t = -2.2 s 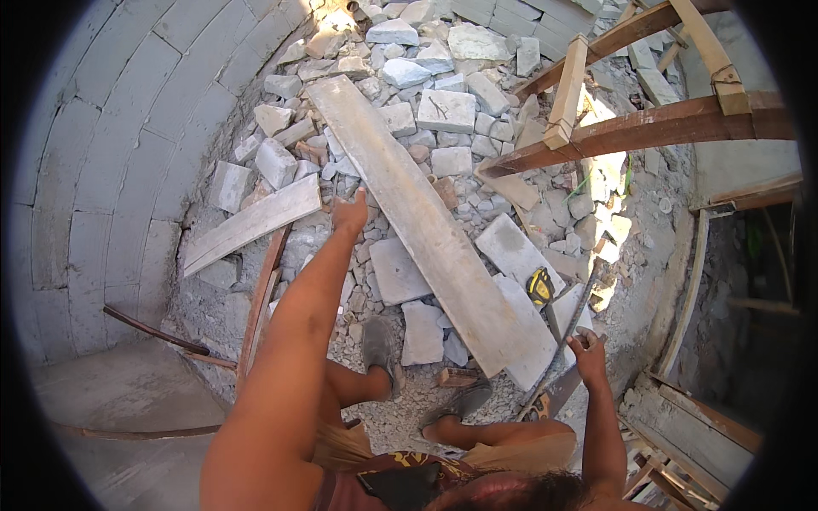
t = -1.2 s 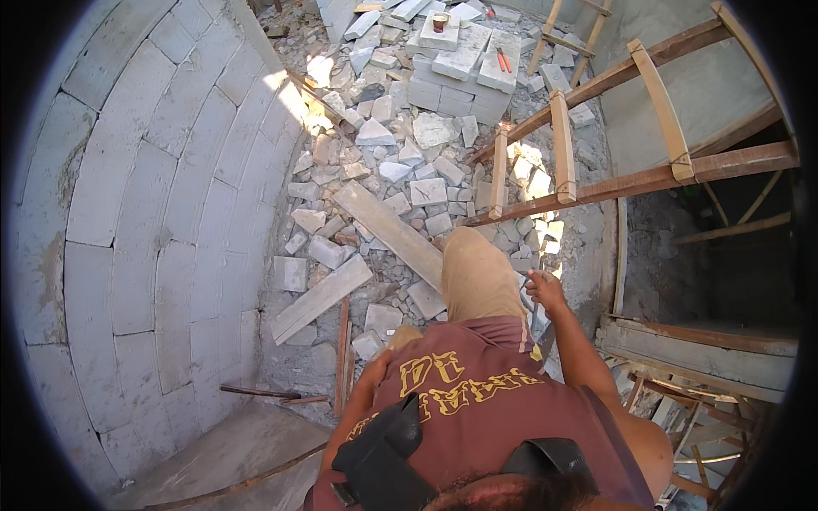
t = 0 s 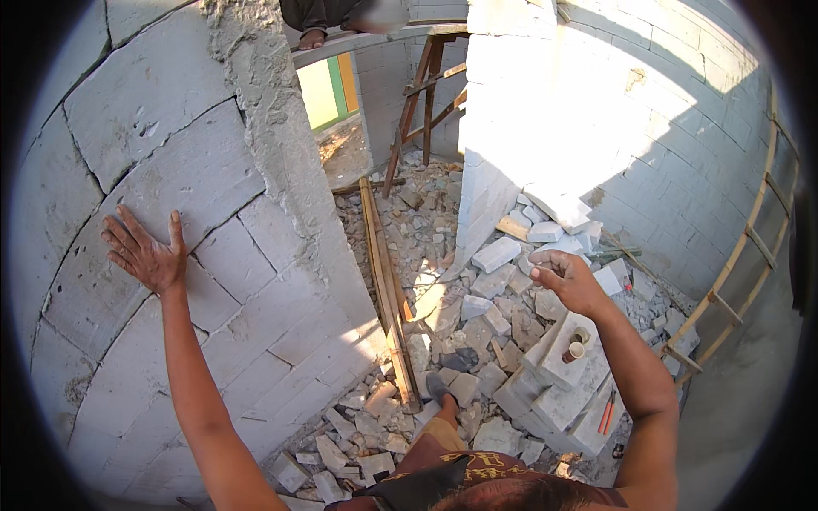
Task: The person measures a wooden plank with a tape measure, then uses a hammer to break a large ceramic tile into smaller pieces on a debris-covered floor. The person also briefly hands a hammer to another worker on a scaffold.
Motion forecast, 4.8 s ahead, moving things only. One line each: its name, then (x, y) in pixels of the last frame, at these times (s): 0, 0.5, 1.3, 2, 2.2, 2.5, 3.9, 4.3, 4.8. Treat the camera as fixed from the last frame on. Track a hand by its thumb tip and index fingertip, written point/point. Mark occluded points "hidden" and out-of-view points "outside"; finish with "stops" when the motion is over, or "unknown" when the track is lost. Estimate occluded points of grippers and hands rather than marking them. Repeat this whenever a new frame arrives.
claw hammer with wooden handle: hidden hidden (308, 17) (264, 31) (257, 30) (251, 28) (270, 24) stops
left hand: (177, 215)/(121, 207) (163, 230)/(111, 226) (301, 129)/(258, 114) (290, 142)/(257, 122) (290, 142)/(257, 122) unknown
right hand: (533, 269)/(531, 260) (426, 85)/(424, 85) (292, 8)/outside (245, 23)/(245, 25) (236, 24)/(239, 27) (229, 20)/(233, 23) (251, 11)/(250, 16) (246, 15)/(249, 20) (244, 18)/(249, 23)

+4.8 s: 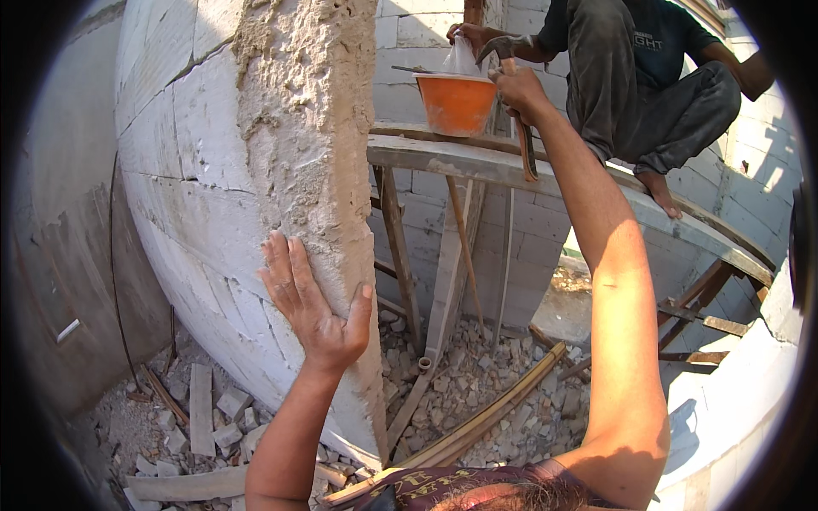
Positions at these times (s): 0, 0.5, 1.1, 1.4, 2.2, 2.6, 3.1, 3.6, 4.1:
claw hammer with wooden handle: (519, 109) (512, 117) (510, 133) (512, 157) (502, 163) stops
left hand: (358, 290)/(292, 242) (361, 288)/(294, 240) (348, 289)/(275, 241) (345, 289)/(263, 242) (404, 264)/(373, 215) (484, 127)/(449, 111) (453, 101)/(460, 118) (454, 105)/(465, 111) (462, 114)/(469, 108)
right hand: (489, 72)/(497, 83) (488, 87)/(489, 91) (487, 96)/(490, 109) (492, 107)/(493, 106) (494, 122)/(494, 122) (495, 124)/(495, 127) (495, 123)/(494, 135) (503, 122)/(500, 136) (503, 123)/(499, 133)

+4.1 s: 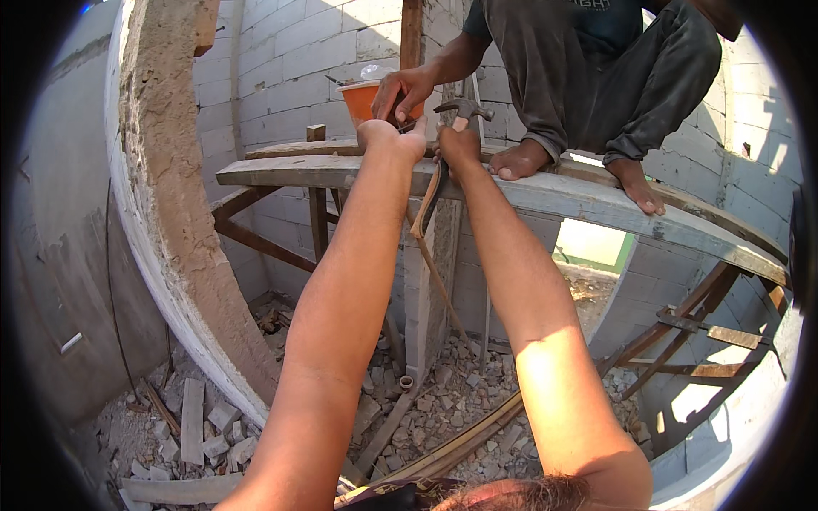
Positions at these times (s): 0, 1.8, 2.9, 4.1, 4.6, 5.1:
claw hammer with wooden handle: (442, 166) hidden hidden hidden (200, 429) hidden
handful of metal nails: (404, 124) outside outside outside (111, 478) (111, 465)
left hand: (371, 123)/(386, 115) outside outside outside (107, 475)/(109, 473) (107, 465)/(109, 466)

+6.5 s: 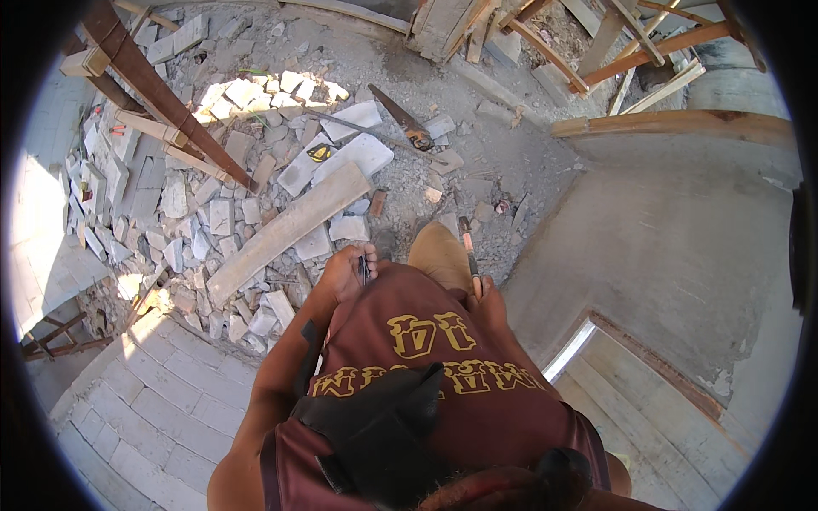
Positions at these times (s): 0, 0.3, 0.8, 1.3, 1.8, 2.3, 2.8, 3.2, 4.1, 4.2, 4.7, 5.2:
claw hammer with wooden handle: (470, 255) (467, 238) (440, 167) (425, 179) hidden hidden hidden hidden hidden hidden hidden hidden
handful of metal nails: (363, 267) (348, 280) (377, 224) (373, 179) (372, 170) (379, 156) (366, 132) (355, 113) stops
left hand: (360, 249)/(372, 247) (342, 269)/(347, 260) (376, 223)/(375, 216) (371, 176)/(376, 169) (365, 162)/(370, 157) (391, 152)/(387, 149) (380, 222)/(375, 219) (358, 252)/(355, 251) (367, 242)/(364, 243) (368, 242)/(364, 243) (350, 221)/(352, 220) (332, 210)/(337, 208)
right hand: (470, 294)/(478, 290) (488, 265)/(486, 260) (447, 176)/(449, 168) (418, 175)/(423, 173) (365, 150)/(366, 165) (372, 144)/(371, 154) (353, 109)/(356, 105) (358, 111)/(353, 104) (359, 109)/(363, 104) (359, 109)/(362, 103) (359, 98)/(361, 94) (377, 133)/(372, 132)

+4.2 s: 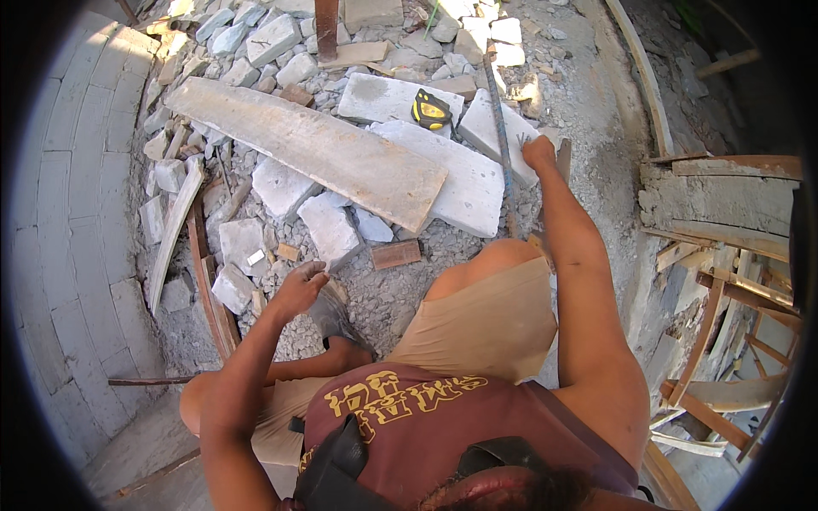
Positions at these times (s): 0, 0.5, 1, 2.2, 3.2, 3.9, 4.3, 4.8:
yellow and black tape measure: (431, 110) (431, 110) (431, 110) (435, 105) (362, 182) (385, 181) (410, 153) (481, 167)
left hand: (325, 276)/(322, 266) (344, 224)/(348, 226) (349, 184)/(358, 190) (355, 206)/(368, 206) (337, 148)/(352, 152) (351, 168)/(360, 169) (296, 140)/(305, 140) (227, 352)/(260, 342)
right hand: (526, 143)/(534, 145) (544, 135)/(550, 135) (514, 189)/(509, 181) (428, 117)/(458, 94) (357, 148)/(352, 175) (372, 162)/(379, 180) (403, 127)/(398, 147) (471, 155)/(477, 163)

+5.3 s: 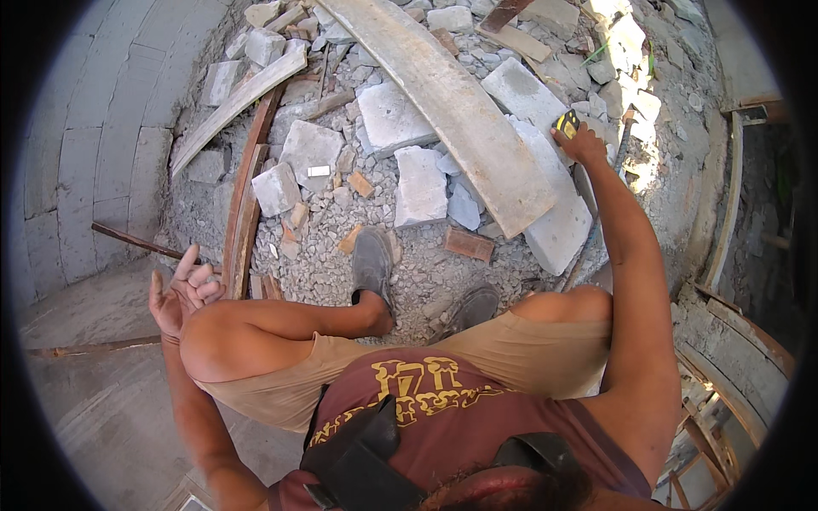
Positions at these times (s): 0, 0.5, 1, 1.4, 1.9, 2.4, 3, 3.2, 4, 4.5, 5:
long wide grey wooden plank: (441, 92) (452, 91) (453, 79) (443, 64) (442, 65) (427, 76) (414, 93) (413, 95) (413, 94) (413, 94) (410, 102)
left hand: (154, 268)/(199, 245) (398, 88)/(400, 99) (433, 119)/(444, 127) (437, 109)/(454, 121) (450, 111)/(451, 130) (422, 119)/(422, 143) (392, 131)/(392, 151) (388, 131)/(392, 151) (395, 131)/(391, 145) (395, 132)/(391, 144) (391, 131)/(382, 146)
right hand: (550, 133)/(583, 126) (545, 187)/(570, 176) (545, 194)/(577, 186) (536, 194)/(565, 185) (536, 195)/(563, 190) (509, 211)/(539, 205) (470, 230)/(490, 228) (470, 230)/(489, 233) (473, 227)/(492, 232) (474, 227)/(495, 230) (501, 219)/(505, 223)

